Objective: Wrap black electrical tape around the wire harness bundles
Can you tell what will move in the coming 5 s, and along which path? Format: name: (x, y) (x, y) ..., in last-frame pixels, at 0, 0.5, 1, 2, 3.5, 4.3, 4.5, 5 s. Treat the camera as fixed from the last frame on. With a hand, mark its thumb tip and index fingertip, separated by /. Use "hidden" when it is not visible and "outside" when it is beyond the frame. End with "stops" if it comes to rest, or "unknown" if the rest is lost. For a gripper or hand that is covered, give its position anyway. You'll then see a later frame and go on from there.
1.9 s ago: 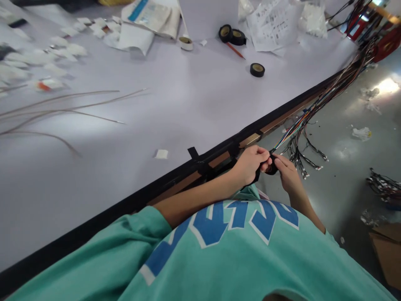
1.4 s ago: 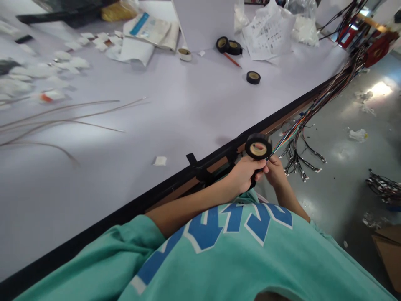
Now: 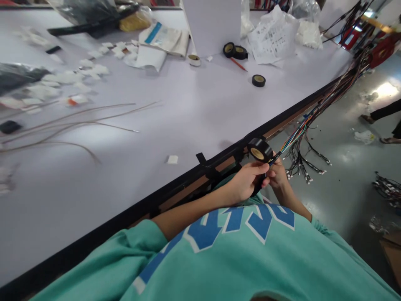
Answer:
black electrical tape roll: (260, 150) (273, 153) (257, 160) (262, 152) hidden (272, 187) (266, 178) (252, 157)
left hand: (271, 165)/(266, 169) (266, 160)/(264, 156) (262, 165)/(260, 165) (268, 168)/(267, 167) (268, 171)/(266, 166) (267, 166)/(260, 169) (266, 167)/(260, 170) (265, 171)/(265, 173)
right hand: (263, 163)/(263, 154) (273, 165)/(280, 144) (264, 167)/(260, 160) (270, 167)/(268, 163) (266, 170)/(262, 168) (272, 176)/(267, 181) (262, 170)/(261, 176) (260, 165)/(254, 158)

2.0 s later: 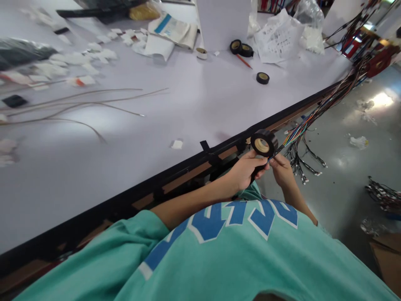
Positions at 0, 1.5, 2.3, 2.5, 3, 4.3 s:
black electrical tape roll: (263, 145) hidden (272, 177) (266, 170) (253, 148) hidden
left hand: (268, 159)/(267, 158) (268, 162)/(267, 158) (268, 157)/(260, 160) (266, 158)/(261, 160) (265, 162)/(265, 163) (263, 164)/(260, 167)
right hand: (270, 159)/(268, 156) (266, 161)/(262, 161) (272, 166)/(266, 173) (262, 161)/(261, 168) (261, 156)/(254, 150) unknown

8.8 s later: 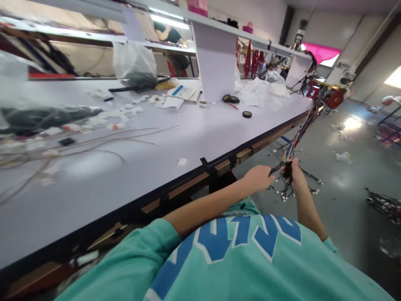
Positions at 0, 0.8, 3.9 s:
black electrical tape roll: (288, 170) hidden (224, 129)
multicolored wire harness: (294, 147) (287, 153) hidden
left hand: (272, 179)/(267, 179) (239, 174)/(243, 170) outside
right hand: (294, 156)/(284, 160) (316, 164)/(316, 170) unknown

